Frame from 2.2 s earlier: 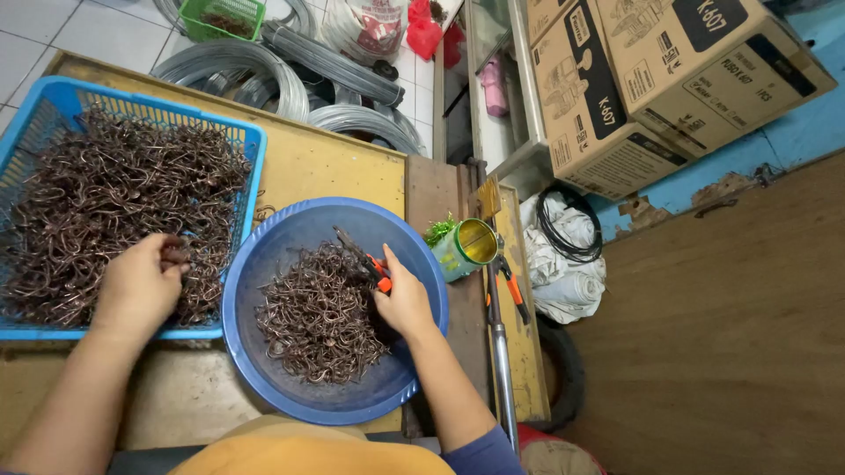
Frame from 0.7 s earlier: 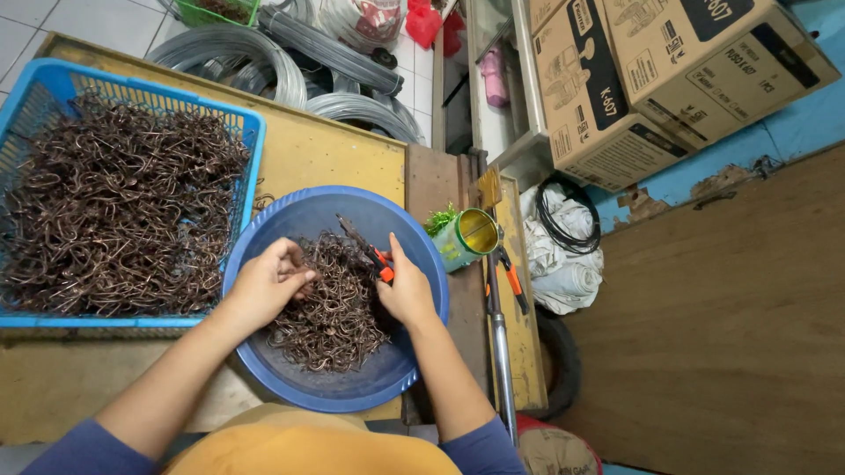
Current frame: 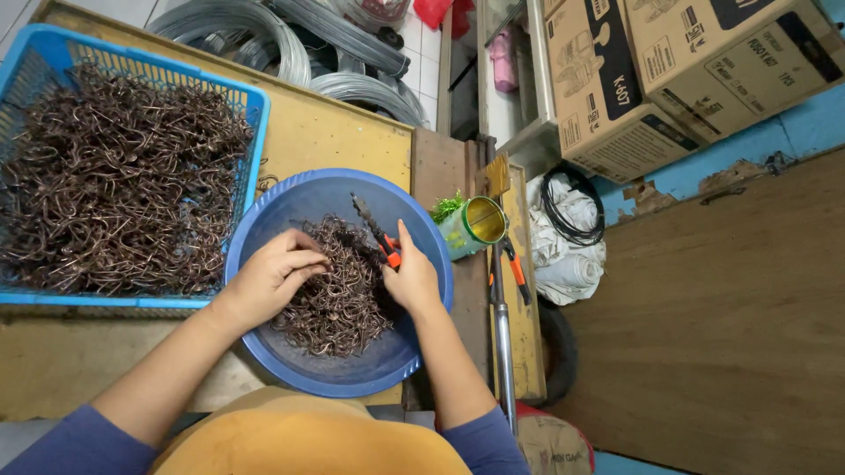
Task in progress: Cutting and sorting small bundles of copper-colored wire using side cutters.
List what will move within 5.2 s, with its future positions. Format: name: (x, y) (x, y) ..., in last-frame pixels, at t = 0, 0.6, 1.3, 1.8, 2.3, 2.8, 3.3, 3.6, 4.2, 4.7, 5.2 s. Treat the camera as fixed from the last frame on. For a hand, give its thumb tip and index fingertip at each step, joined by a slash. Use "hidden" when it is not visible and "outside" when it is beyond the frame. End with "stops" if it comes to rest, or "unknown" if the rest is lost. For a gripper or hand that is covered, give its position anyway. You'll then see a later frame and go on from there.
orange-handled side cutters: (383, 240) (380, 239) (376, 239) (360, 248) (359, 249) (358, 249) (359, 251) stops
small bent copper wire piece: (322, 260) (310, 248) (296, 238) (299, 238) (300, 237) (305, 240) (308, 243) stops
left hand: (323, 267)/(328, 261) (312, 259)/(316, 255) (293, 244)/(302, 239) (297, 240)/(304, 231) (298, 238)/(309, 238) (303, 242)/(314, 243) (307, 244)/(317, 248) (315, 246)/(323, 253) (314, 250)/(323, 251) (317, 249)/(325, 255) (312, 245)/(320, 247)
right hand: (385, 270)/(401, 224) (376, 266)/(389, 248) (374, 276)/(377, 267) (373, 283)/(371, 265) (371, 283)/(370, 267) (368, 283)/(369, 268) (372, 279)/(375, 256) (377, 282)/(371, 241) (371, 285)/(369, 258) (358, 275)/(373, 250) (356, 276)/(370, 263)

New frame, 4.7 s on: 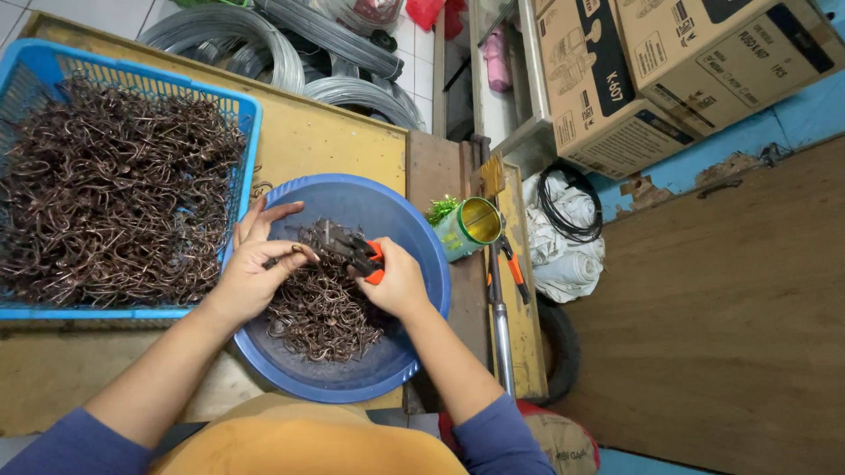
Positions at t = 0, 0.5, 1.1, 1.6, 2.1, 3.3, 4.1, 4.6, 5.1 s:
orange-handled side cutters: (359, 256) (356, 258) (355, 258) (354, 256) (353, 260) (405, 250) (403, 253) (399, 245) (407, 247)
right hand: (353, 277)/(367, 251) (351, 278)/(365, 265) (354, 280)/(361, 259) (338, 282)/(365, 234) (338, 270)/(359, 266) (399, 253)/(400, 237) (390, 271)/(401, 213) (384, 252)/(396, 215) (389, 248)/(400, 216)

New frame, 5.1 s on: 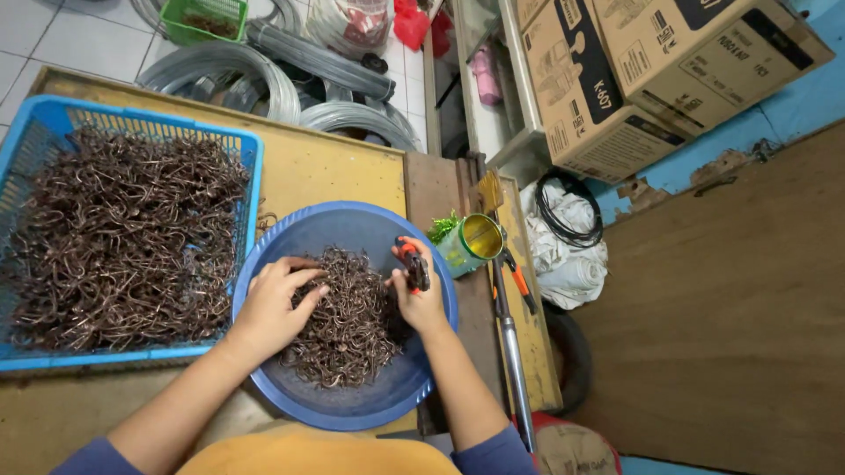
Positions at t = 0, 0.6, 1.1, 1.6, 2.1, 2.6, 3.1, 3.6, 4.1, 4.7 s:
orange-handled side cutters: (413, 268) (409, 268) (408, 265) (403, 267) (402, 268) (402, 268) (399, 267) (398, 269) (393, 270) (383, 266)
small bent copper wire piece: hidden hidden hidden hidden (195, 284) (196, 248) (320, 263) (309, 263) (312, 256) (321, 263)
left hand: (324, 290)/(324, 276) (225, 259)/(212, 224) (220, 291)/(194, 279) (192, 300)/(214, 293) (210, 284)/(197, 290) (208, 253)/(204, 234) (316, 267)/(323, 246) (319, 267)/(304, 273) (318, 271)/(305, 235) (328, 279)/(324, 272)
right hand: (396, 270)/(405, 238) (393, 273)/(401, 244) (394, 270)/(402, 242) (393, 274)/(397, 242) (391, 273)/(397, 242) (391, 275)/(397, 242) (393, 280)/(398, 242) (390, 284)/(395, 243) (388, 286)/(387, 249) (380, 297)/(389, 266)

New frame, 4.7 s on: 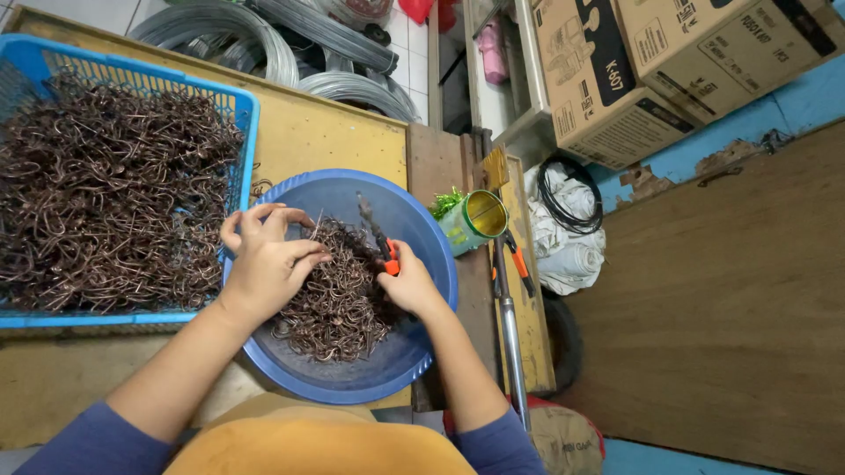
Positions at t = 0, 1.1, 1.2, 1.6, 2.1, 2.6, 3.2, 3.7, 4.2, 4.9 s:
orange-handled side cutters: (382, 244) (360, 250) (360, 251) (361, 253) (359, 253) (371, 248) (363, 239) (357, 244) (356, 245) (358, 254)
left hand: (325, 254)/(321, 248) (326, 260)/(319, 258) (324, 257)/(317, 254) (324, 262)/(319, 256) (318, 257)/(316, 253) (317, 254)/(310, 250) (315, 254)/(307, 248) (311, 247)/(303, 245) (313, 253)/(305, 248) (319, 259)/(313, 254)
right hand: (378, 275)/(387, 245) (365, 280)/(376, 238) (364, 282)/(374, 239) (369, 285)/(376, 241) (369, 284)/(381, 274) (377, 270)/(381, 265) (377, 283)/(378, 257) (377, 285)/(374, 265) (377, 282)/(374, 263) (381, 288)/(371, 243)

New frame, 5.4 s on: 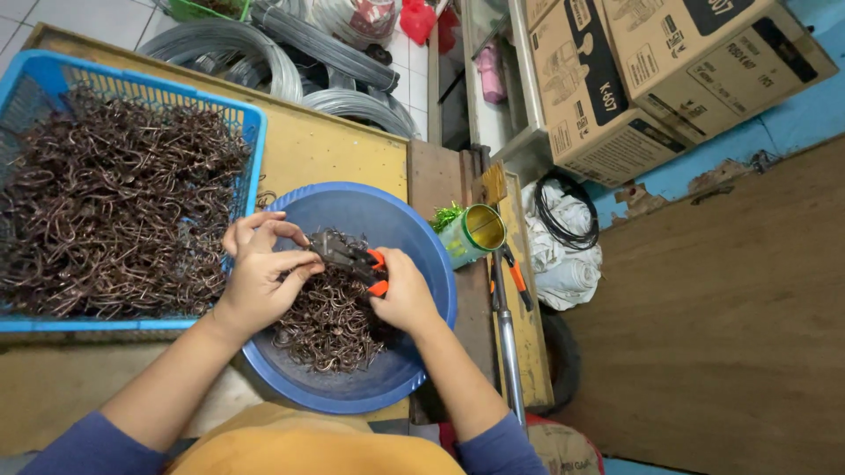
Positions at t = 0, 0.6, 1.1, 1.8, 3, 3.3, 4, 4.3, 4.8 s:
orange-handled side cutters: (362, 265) (362, 262) (362, 262) (367, 262) (363, 257) (358, 261) (398, 246) (414, 235) (386, 241)
small bent copper wire piece: (319, 252) (319, 251) (318, 251) (323, 246) (315, 234) (312, 238) (293, 216) (283, 223) hidden
left hand: (322, 265)/(316, 260) (321, 263)/(315, 259) (323, 266)/(315, 263) (318, 256)/(315, 261) (307, 240)/(309, 252) (309, 241)/(305, 247) (289, 227)/(296, 236) (302, 239)/(286, 207) (291, 229)/(295, 211)
right hand: (375, 294)/(373, 253) (377, 289)/(377, 253) (379, 292)/(374, 255) (378, 293)/(378, 252) (376, 287)/(379, 271) (370, 290)/(374, 276) (389, 268)/(396, 252) (401, 261)/(410, 225) (390, 276)/(394, 228)

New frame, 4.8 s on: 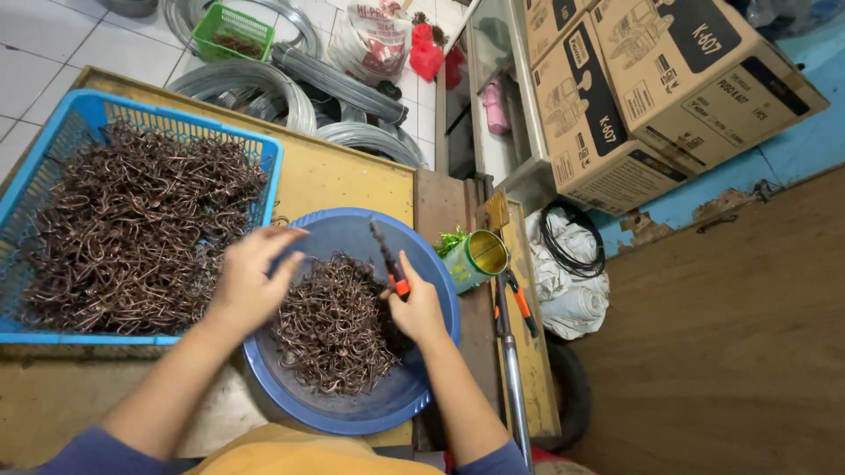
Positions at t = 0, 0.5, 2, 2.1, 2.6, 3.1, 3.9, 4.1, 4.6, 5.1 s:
orange-handled side cutters: (392, 267) (377, 286) (379, 285) (377, 285) (377, 286) (378, 287) (386, 269) (382, 272) (386, 269) (376, 273)
small bent copper wire piece: hidden hidden (166, 196) (169, 188) (218, 190) (305, 229) (329, 252) (328, 251) (325, 251) (318, 257)
left hand: (302, 254)/(306, 237) (197, 278)/(174, 259) (166, 205)/(165, 191) (170, 204)/(164, 175) (213, 190)/(230, 174) (302, 224)/(302, 212) (326, 259)/(328, 258) (324, 256)/(326, 248) (319, 259)/(319, 255) (320, 264)/(318, 262)
right hand: (395, 300)/(401, 254) (384, 306)/(378, 268) (385, 306)/(376, 270) (384, 306)/(376, 270) (386, 307)/(374, 270) (383, 308)/(385, 289) (381, 297)/(395, 292) (379, 297)/(392, 291) (374, 295)/(394, 289) (370, 303)/(388, 293)

